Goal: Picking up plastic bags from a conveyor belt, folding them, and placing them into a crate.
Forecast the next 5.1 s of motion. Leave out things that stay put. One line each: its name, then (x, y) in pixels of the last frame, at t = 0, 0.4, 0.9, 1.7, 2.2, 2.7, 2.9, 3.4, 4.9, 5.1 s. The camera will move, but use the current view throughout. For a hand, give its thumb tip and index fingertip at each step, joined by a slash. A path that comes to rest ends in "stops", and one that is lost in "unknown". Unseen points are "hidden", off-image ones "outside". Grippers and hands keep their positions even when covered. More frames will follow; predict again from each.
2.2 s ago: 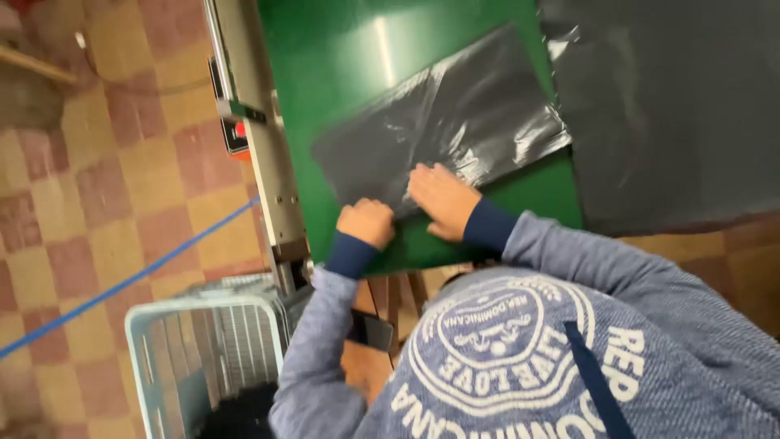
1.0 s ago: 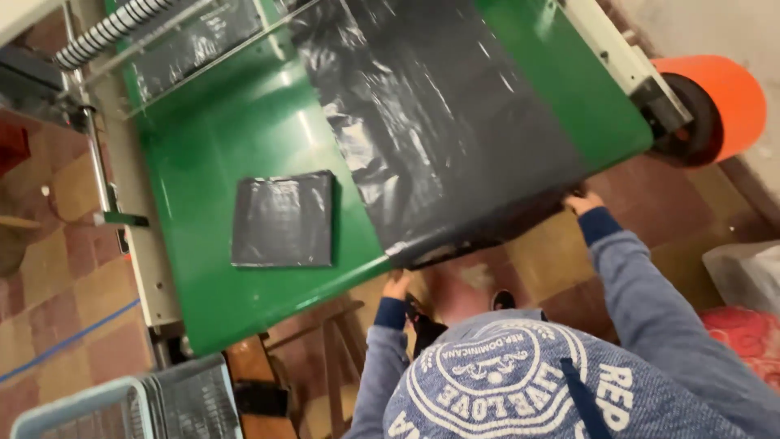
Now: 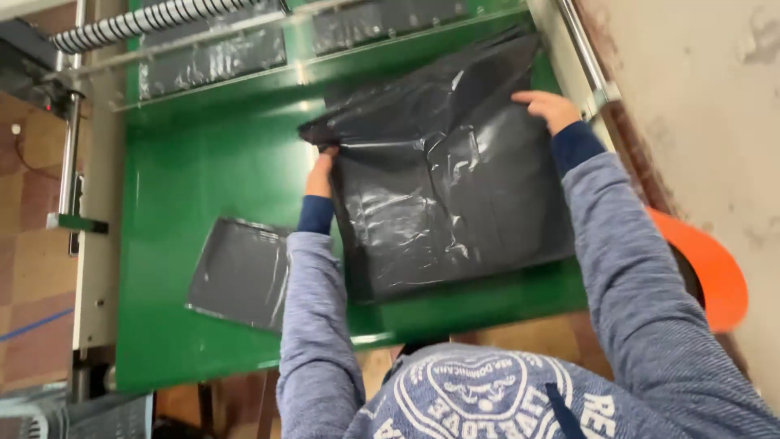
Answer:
black plastic bag bundle: (445, 177) (437, 130) (436, 126) (448, 253) (468, 314) (542, 295) (561, 285) (338, 368) outside outside
left hand: (335, 162)/(338, 148) (366, 136)/(345, 110) (447, 175)/(440, 153) (340, 225)/(339, 217) (472, 359)/(466, 355) (489, 262)/(462, 267) (495, 247)/(481, 242) (305, 324)/(285, 336) outside outside
right hand: (533, 106)/(515, 97) (496, 77)/(523, 56) (481, 83)/(518, 69) (577, 255)/(553, 248) (487, 356)/(464, 333) (597, 294)/(590, 288) (606, 286)/(604, 285) (427, 309)/(427, 274) outside outside

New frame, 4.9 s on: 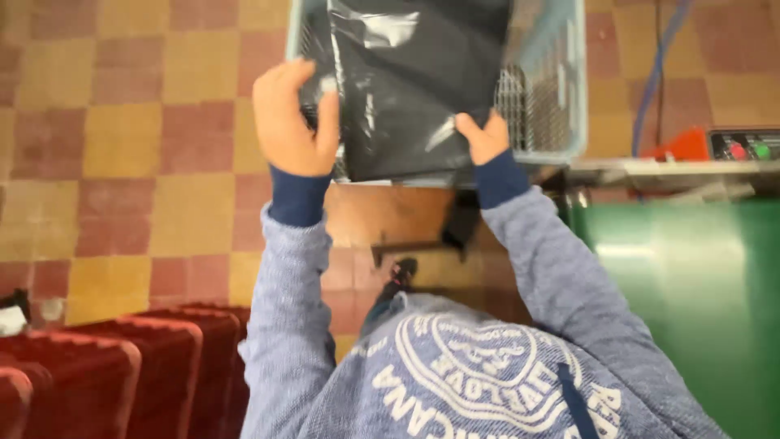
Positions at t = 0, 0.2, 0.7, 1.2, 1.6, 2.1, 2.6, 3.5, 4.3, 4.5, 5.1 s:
black plastic bag bundle: (414, 85) (377, 60) (365, 65) (389, 77) (416, 41) stops
left hand: (331, 86)/(317, 66) (324, 55)/(313, 37) (386, 40)/outside (388, 40)/outside (436, 129)/(432, 89) (609, 358)/(607, 349) (619, 287)/(612, 277) (637, 291)/(689, 276) (574, 226)/(601, 230) (627, 267)/(642, 257) outside
right hand: (461, 115)/(465, 104) (408, 92)/(410, 85) (398, 95)/(415, 81) (414, 108)/(427, 82) (577, 279)/(575, 271) (650, 427)/(641, 427) (690, 411)/(694, 420) (665, 358)/(752, 380) outside outside outside

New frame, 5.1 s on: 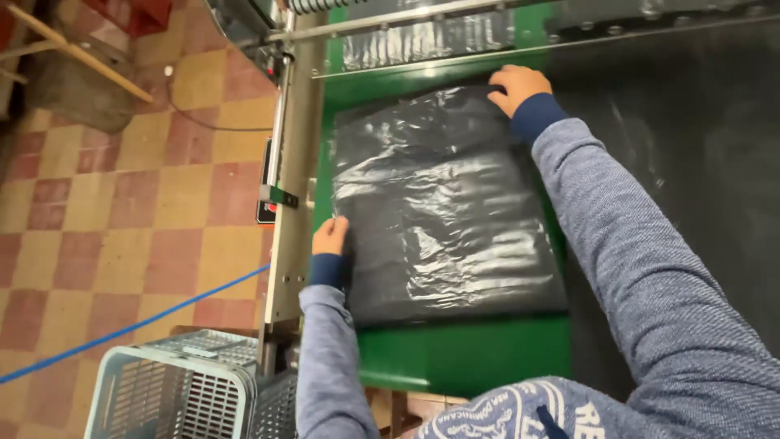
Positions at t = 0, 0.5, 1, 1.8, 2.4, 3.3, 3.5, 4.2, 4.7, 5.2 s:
black plastic bag bundle: (445, 207) (442, 191) (461, 230) (459, 321) (465, 326) (441, 314) stops
black plastic bag bundle: (682, 171) (682, 171) (682, 171) (682, 171) (682, 171) (637, 269) outside (712, 251) (716, 240) outside
left hand: (343, 223)/(338, 229) (354, 218)/(341, 218) (338, 188)/(392, 187) (382, 371)/(376, 369) (398, 320)/(385, 328) (544, 416)/(537, 403) outside (590, 219)/(575, 218) (620, 227)/(593, 198) (565, 223)/(639, 218)
right hand: (489, 95)/(490, 87) (488, 100)/(493, 72) (521, 202)/(511, 212) (453, 393)/(437, 358) (508, 341)/(506, 336) (754, 433)/(773, 426) outside outside outside outside

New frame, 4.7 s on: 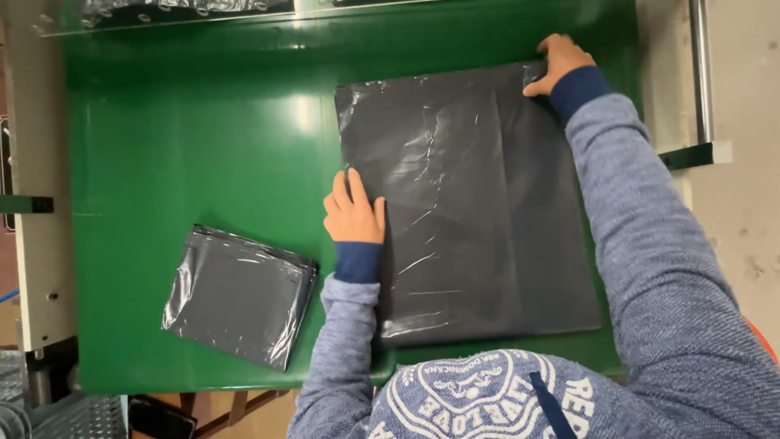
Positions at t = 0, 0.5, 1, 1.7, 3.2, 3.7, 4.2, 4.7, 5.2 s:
black plastic bag bundle: (466, 205) (489, 255) (475, 276) (529, 268) (344, 289) outside outside outside outside
left hand: (386, 201)/(358, 174) (341, 200)/(409, 190) (406, 346)/(378, 315) (480, 298)/(468, 292) (282, 317)/(262, 307) outside outside outside outside
right hand: (525, 94)/(543, 49) (571, 227)/(569, 238) (588, 349)/(567, 344) (574, 335)/(567, 331) (366, 325)/(379, 300) outside outside outside outside

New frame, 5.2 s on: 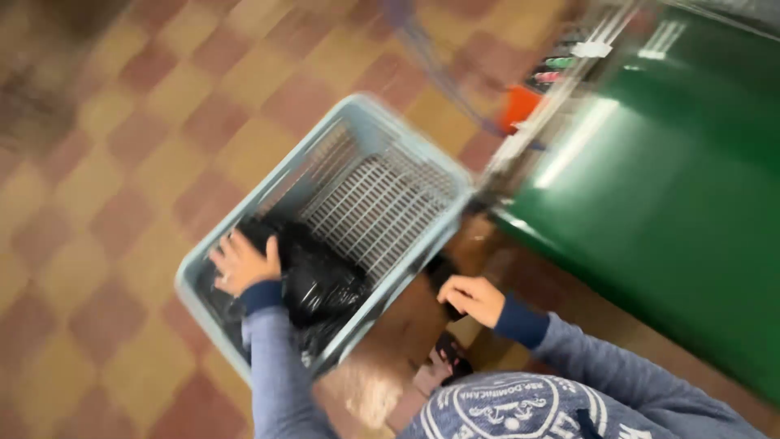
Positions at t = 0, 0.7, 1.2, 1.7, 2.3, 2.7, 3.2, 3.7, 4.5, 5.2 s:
black plastic bag bundle: (299, 280) hidden hidden (305, 227) stops
left hand: (279, 239)/(238, 229) (664, 395)/(672, 367) (656, 372)/(665, 345) (602, 314)/(602, 293) (605, 307)/(606, 284) (607, 282)/(633, 239) (508, 269)/(522, 256) (675, 74)/(687, 80) (694, 92)/(674, 79) (638, 70)/(655, 84)
right hand: (445, 295)/(438, 301) outside outside (733, 370)/(751, 370) (712, 364)/(757, 352) (696, 340)/(768, 306) (741, 413)/(739, 400) outside outside outside

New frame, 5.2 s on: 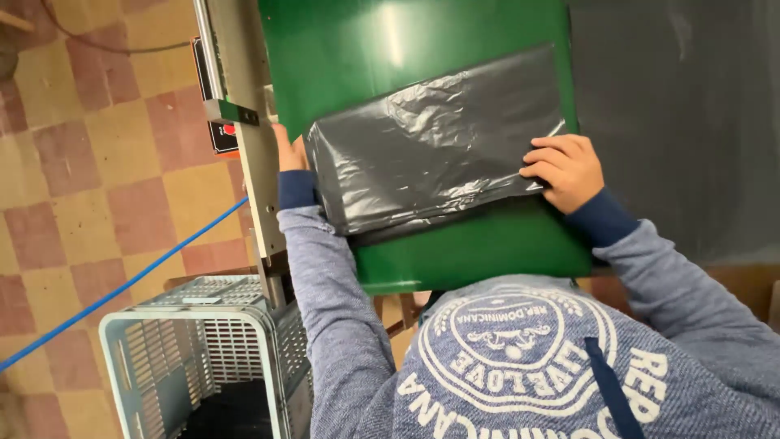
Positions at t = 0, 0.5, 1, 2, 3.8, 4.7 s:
black plastic bag bundle: (436, 144) (451, 190) (471, 206) (437, 143) stops
black plastic bag bundle: (676, 128) (676, 128) (676, 128) (580, 75) (668, 29) (652, 61)
left hand: (275, 129)/(301, 118) (387, 264)/(381, 258) (398, 193)/(406, 201) (559, 243)/(536, 232) outside (642, 153)/(635, 155)
right hand: (541, 170)/(524, 171) (443, 261)/(424, 235) (527, 239)/(522, 240) (744, 179)/(755, 170) outside (720, 152)/(725, 111)

